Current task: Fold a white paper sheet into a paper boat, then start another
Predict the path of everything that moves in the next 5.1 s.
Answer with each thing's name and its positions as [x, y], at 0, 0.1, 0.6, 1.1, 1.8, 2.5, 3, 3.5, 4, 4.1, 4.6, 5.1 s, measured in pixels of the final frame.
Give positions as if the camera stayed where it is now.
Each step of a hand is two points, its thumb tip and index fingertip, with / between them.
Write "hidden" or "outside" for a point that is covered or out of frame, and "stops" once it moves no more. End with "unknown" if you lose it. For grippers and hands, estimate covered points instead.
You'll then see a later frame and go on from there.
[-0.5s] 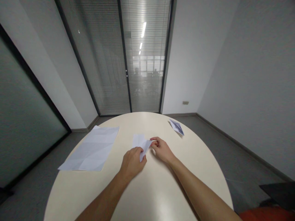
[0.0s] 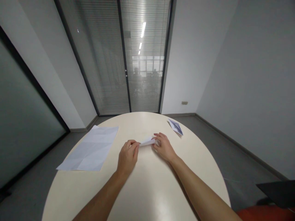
left hand: [137, 146]/[141, 144] [135, 144]/[139, 142] [129, 142]/[127, 139] [129, 149]/[129, 141] [129, 148]/[130, 145] [133, 151]/[134, 150] [135, 156]/[135, 150] [135, 155]/[135, 150] [134, 153]/[135, 148] [134, 152]/[135, 148] [132, 149]/[132, 146] [128, 147]/[131, 143]
right hand: [155, 144]/[152, 140] [154, 143]/[152, 141] [155, 138]/[156, 133] [157, 144]/[156, 137] [157, 143]/[155, 141] [154, 146]/[154, 149] [151, 154]/[152, 147] [152, 153]/[151, 146] [155, 152]/[153, 137] [155, 152]/[153, 138] [157, 143]/[156, 137] [157, 142]/[156, 137]

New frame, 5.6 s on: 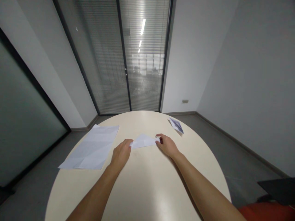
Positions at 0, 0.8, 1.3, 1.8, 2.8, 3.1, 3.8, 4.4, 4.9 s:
white folded paper sheet: [144, 142] [143, 141] [143, 140] [143, 143] [144, 148] [144, 148] [145, 145] [147, 146] [144, 141]
left hand: [129, 147]/[133, 141] [134, 150]/[139, 148] [144, 155]/[145, 146] [142, 152]/[143, 146] [140, 154]/[143, 146] [143, 157]/[144, 148] [142, 155]/[144, 151] [139, 149]/[144, 148] [132, 144]/[134, 140]
right hand: [157, 141]/[157, 136] [150, 148]/[146, 146] [146, 152]/[148, 142] unknown

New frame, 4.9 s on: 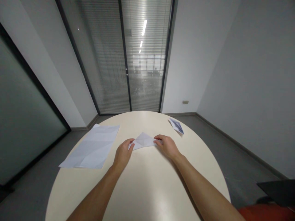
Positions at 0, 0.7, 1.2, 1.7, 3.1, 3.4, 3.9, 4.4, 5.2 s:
left hand: [133, 144]/[134, 140] [133, 150]/[141, 143] [143, 154]/[145, 148] [146, 157]/[147, 148] [146, 154]/[146, 147] [139, 148]/[140, 147] [131, 146]/[132, 144] [131, 146]/[131, 145] [133, 147]/[133, 148]
right hand: [155, 141]/[154, 140] [157, 142]/[155, 138] [156, 144]/[153, 139] [156, 145]/[152, 141] [149, 149]/[150, 148] [152, 147]/[153, 147] [151, 148]/[152, 146] [151, 149]/[152, 146] [149, 150]/[149, 143]

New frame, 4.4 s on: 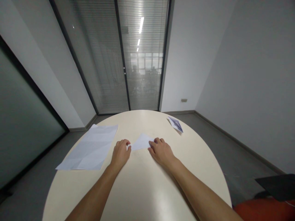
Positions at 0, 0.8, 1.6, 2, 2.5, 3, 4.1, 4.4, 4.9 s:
left hand: [129, 146]/[129, 144] [131, 147]/[132, 148] [129, 152]/[134, 151] [130, 152]/[134, 154] [133, 150]/[133, 154] [133, 151]/[134, 153] [132, 150]/[133, 153] [133, 149]/[133, 152] [130, 150]/[132, 152]

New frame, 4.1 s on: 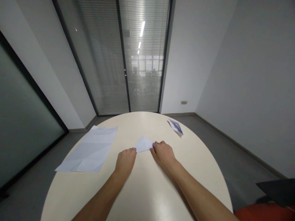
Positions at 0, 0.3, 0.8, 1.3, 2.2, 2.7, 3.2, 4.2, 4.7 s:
left hand: [133, 152]/[134, 155] [134, 152]/[133, 155] [131, 152]/[133, 155] [132, 151]/[134, 151] [133, 150]/[134, 150] [134, 149]/[135, 148] [133, 150]/[134, 149] [138, 149]/[139, 143] [142, 147]/[133, 139]
right hand: [152, 148]/[154, 150] [152, 148]/[155, 149] [153, 149]/[155, 149] [152, 146]/[154, 146] [159, 143]/[156, 139] [160, 138]/[157, 132] [158, 146]/[153, 141] [154, 145]/[149, 143] [148, 145]/[144, 141]

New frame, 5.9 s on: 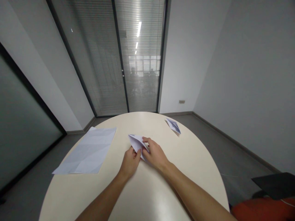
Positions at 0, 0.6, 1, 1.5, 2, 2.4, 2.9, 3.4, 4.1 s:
white folded paper sheet: [138, 144] [140, 148] [142, 150] [144, 151] [141, 149] [142, 150] stops
left hand: [141, 149]/[141, 152] [136, 147]/[137, 143] [133, 148]/[135, 141] [137, 157]/[143, 145] [139, 154]/[140, 146] [141, 156]/[142, 153] [142, 160]/[143, 155] stops
right hand: [144, 149]/[142, 141] [145, 144]/[142, 139] [149, 144]/[144, 142] [155, 145]/[147, 142] [145, 155]/[141, 152] [146, 155]/[141, 151] [145, 155]/[142, 146] [146, 154]/[143, 143] [148, 150]/[145, 143]

